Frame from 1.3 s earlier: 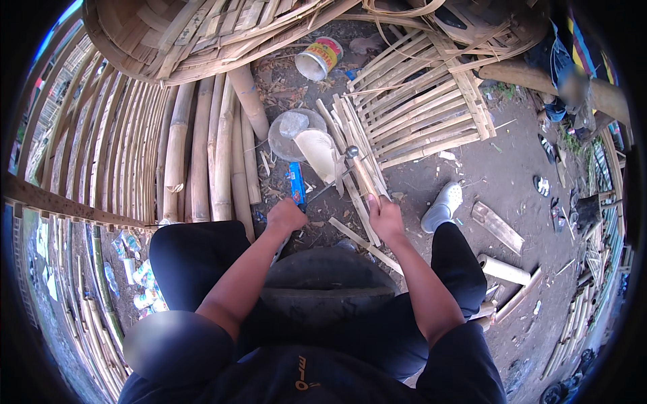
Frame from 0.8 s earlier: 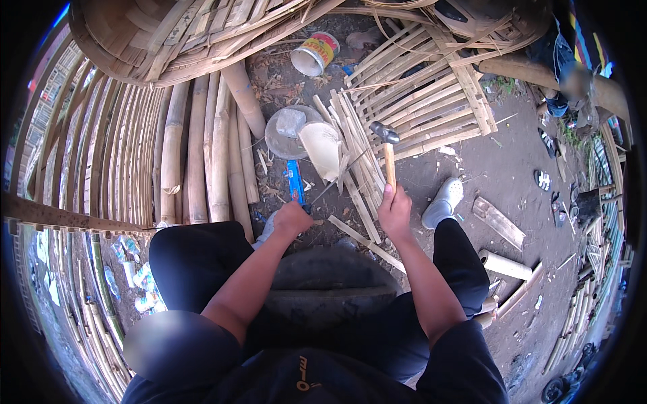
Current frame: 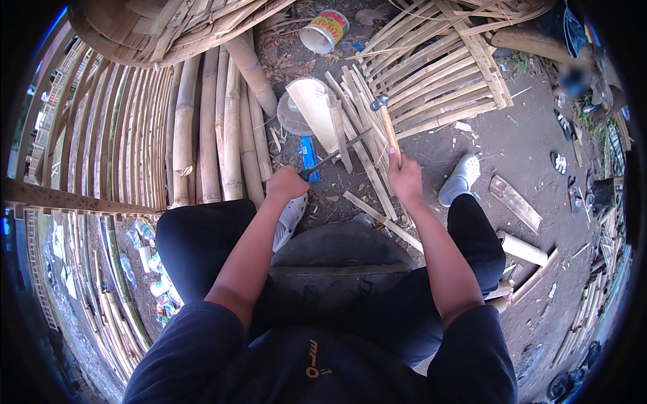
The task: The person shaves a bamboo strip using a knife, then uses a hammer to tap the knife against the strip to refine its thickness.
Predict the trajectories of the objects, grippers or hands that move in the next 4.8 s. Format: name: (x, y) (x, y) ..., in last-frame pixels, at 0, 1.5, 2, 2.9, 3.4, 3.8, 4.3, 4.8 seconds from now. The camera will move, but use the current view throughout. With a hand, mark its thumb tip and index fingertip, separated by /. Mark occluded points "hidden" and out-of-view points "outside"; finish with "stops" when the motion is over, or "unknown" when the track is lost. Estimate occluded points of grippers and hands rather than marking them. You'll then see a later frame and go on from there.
hammer with wooden handle: (388, 127) (379, 152) (395, 144) (422, 143) (436, 133) (428, 139) (381, 155) (373, 155)
long knife with dark handle: (332, 157) (338, 171) (336, 174) (351, 166) (348, 166) (347, 165) (344, 169) (337, 164)
wide curved bamboo section: (314, 114) (336, 131) (331, 138) (355, 123) (360, 129) (355, 122) (362, 117) (344, 113)
narrow bamboo strip: (340, 134) (355, 155) (356, 156) (370, 139) (373, 147) (370, 140) (377, 134) (360, 131)
left hand: (301, 183)/(293, 180) (317, 200)/(308, 195) (317, 203)/(307, 199) (336, 192)/(327, 192) (328, 193)/(320, 194) (328, 187)/(320, 191) (329, 188)/(318, 182) (319, 190)/(312, 190)
right hand: (392, 150)/(396, 164) (385, 173)/(388, 185) (387, 168)/(385, 181) (419, 142)/(414, 165) (434, 132)/(428, 157) (426, 138)/(420, 160) (383, 164)/(386, 181) (377, 168)/(382, 183)

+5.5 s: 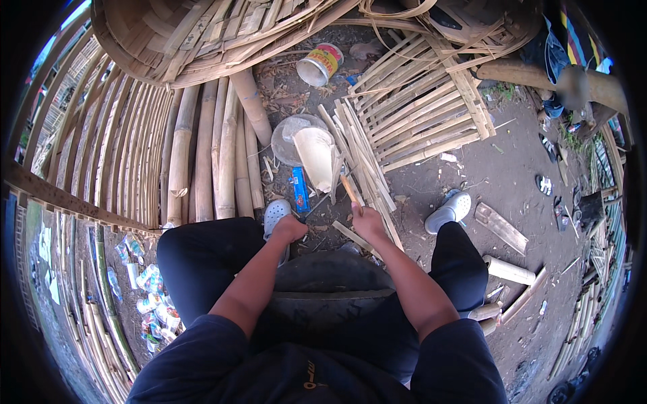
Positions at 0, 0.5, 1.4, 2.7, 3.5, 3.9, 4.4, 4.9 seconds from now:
hammer with wooden handle: (350, 189) (372, 154) (363, 190) (375, 164) (366, 193) (372, 179) (370, 189) (402, 152)
long knife with dark handle: (317, 205) (315, 206) (325, 202) (330, 198) (338, 197) (329, 195) (331, 202) (326, 205)
wide curved bamboo section: (315, 159) (314, 161) (334, 162) (332, 155) (334, 162) (332, 138) (343, 147) (334, 151)
narrow bamboo strip: (336, 175) (334, 176) (349, 178) (351, 170) (356, 181) (350, 151) (358, 162) (349, 170)
left hand: (302, 228)/(293, 228) (299, 230)/(291, 229) (306, 221)/(298, 219) (313, 223)/(305, 222) (318, 224)/(312, 228) (311, 217)/(304, 213) (312, 226)/(308, 231) (310, 230)/(303, 233)
right hand: (353, 203)/(358, 220) (373, 179)/(373, 193) (364, 205)/(367, 216) (377, 183)/(379, 196) (365, 206)/(367, 217) (374, 196)/(374, 210) (371, 205)/(372, 220) (396, 176)/(393, 190)

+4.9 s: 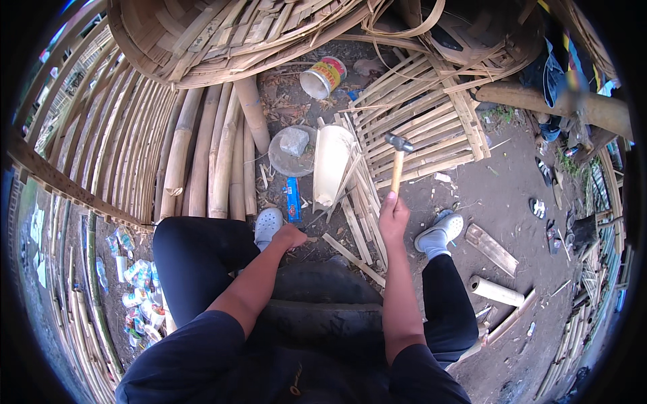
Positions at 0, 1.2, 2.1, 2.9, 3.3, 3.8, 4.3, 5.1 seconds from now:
hammer with wooden handle: (397, 170) (384, 184) (356, 210) (391, 176) (354, 221) (361, 205) (350, 224) (365, 251)
wide curved bamboo section: (332, 165) (336, 168) (323, 172) (340, 155) (342, 156) (332, 161) (324, 170) (274, 213)
narrow bamboo strip: (345, 184) (355, 186) (341, 197) (353, 178) (354, 181) (349, 186) (364, 224) (364, 276)
left hand: (301, 240)/(294, 242) (312, 242)/(303, 246) (303, 245)/(298, 248) (311, 239)/(303, 242) (317, 242)/(300, 245) (315, 240)/(298, 247) (308, 246)/(298, 249) (304, 247)/(299, 249)
right hand: (389, 193)/(386, 206) (386, 203)/(385, 220) (358, 224)/(361, 239) (390, 195)/(387, 207) (356, 229)/(361, 240) (364, 217)/(366, 232) (352, 229)/(355, 241) (354, 271)/(366, 270)

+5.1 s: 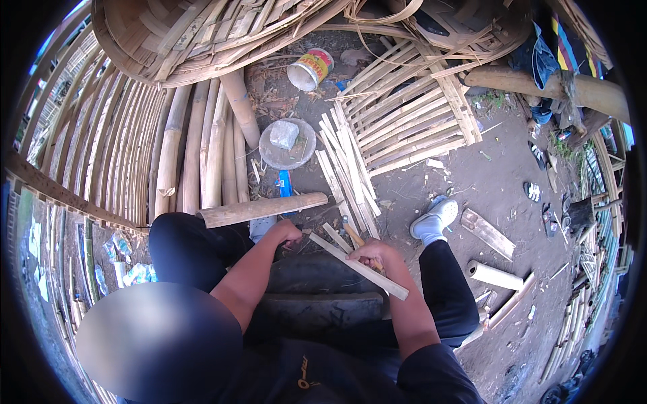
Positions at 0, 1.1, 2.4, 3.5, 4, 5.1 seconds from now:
hammer with wooden handle: (358, 240) (364, 142) (264, 155) (336, 157) (361, 165) (365, 148)
long knife with dark handle: (315, 217) (281, 156) (261, 138) (358, 132) (339, 128) (370, 133)
wide curved bamboo section: (263, 208) (263, 208) (251, 176) (337, 171) (312, 172) (312, 175)
narrow bamboo strip: (359, 266) (349, 149) hidden hidden hidden hidden
left hand: (297, 241)/(292, 243) (251, 207)/(235, 212) (250, 195)/(236, 205) (314, 182)/(298, 173) (295, 174)/(287, 173) (296, 162)/(298, 157)
right hand: (348, 260)/(360, 259) (344, 166)/(354, 163) (270, 180)/(275, 179) (336, 183)/(337, 185) (342, 185)/(349, 182) (337, 167)/(354, 165)

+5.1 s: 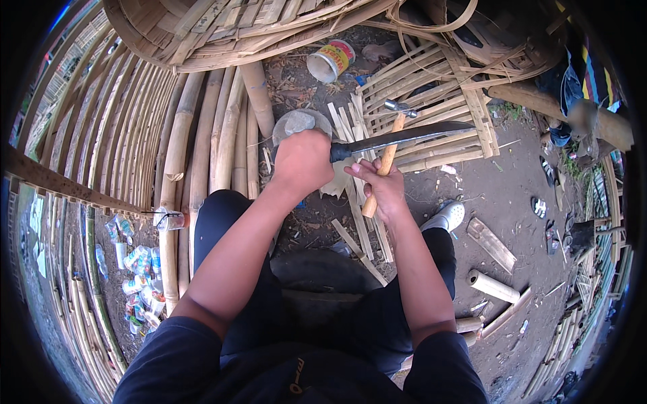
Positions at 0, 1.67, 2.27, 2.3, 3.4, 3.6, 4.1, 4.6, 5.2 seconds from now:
hammer with wooden handle: (389, 151) (390, 156) (390, 152) (388, 152) (385, 153) (382, 154) (389, 155) (423, 177) (431, 161)
long knife with dark handle: (396, 137) (413, 119) (367, 125) (366, 126) (346, 138) (345, 142) (345, 141) (341, 145) (355, 144)
wide curved bamboo section: (337, 178) (344, 165) (345, 152) (343, 152) (331, 154) (328, 156) (331, 156) (296, 161) (299, 166)
left hand: (317, 159)/(320, 154) (328, 140)/(336, 133) (329, 190)/(319, 186) (331, 197)/(321, 195) (308, 188)/(294, 189) (308, 187)/(294, 190) (314, 187)/(290, 198) (296, 187)/(279, 174) (299, 182)/(291, 169)
right hand: (358, 168)/(375, 168) (357, 163)/(374, 167) (358, 152)/(373, 161) (358, 151)/(373, 160) (356, 153)/(372, 160) (353, 154)/(371, 160) (371, 151)/(372, 163) (419, 204)/(419, 218) (409, 201)/(410, 216)

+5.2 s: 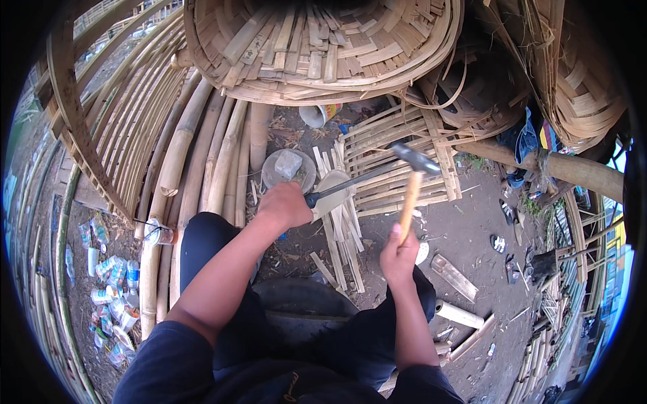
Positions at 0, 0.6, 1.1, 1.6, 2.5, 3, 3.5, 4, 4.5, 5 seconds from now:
hammer with wooden handle: (409, 197) (381, 187) (389, 198) (382, 184) (383, 192) (390, 196) (429, 162) (389, 189) (511, 197) (382, 193)
long knife with dark handle: (349, 183) (341, 168) (342, 169) (338, 170) (337, 178) (337, 185) (339, 182) (336, 178) (329, 180) (331, 183)
wide curved bamboo section: (331, 192) (324, 186) (326, 185) (324, 186) (323, 191) (321, 194) stops
left hand: (301, 210)/(292, 200) (293, 194)/(288, 186) (299, 201)/(291, 190) (295, 204)/(286, 192) (294, 208)/(284, 199) (287, 211)/(283, 201) (287, 212)/(283, 201) (289, 208)/(282, 197) (279, 209)/(276, 201) (285, 210)/(280, 200)
right hand: (393, 226)/(392, 239) (381, 214)/(385, 224) (386, 219)/(388, 234) (388, 206)/(393, 223) (388, 214)/(394, 227) (390, 215)/(394, 229) (423, 194)/(425, 215) (385, 216)/(390, 230) (476, 197)/(458, 205) (381, 218)/(385, 233)

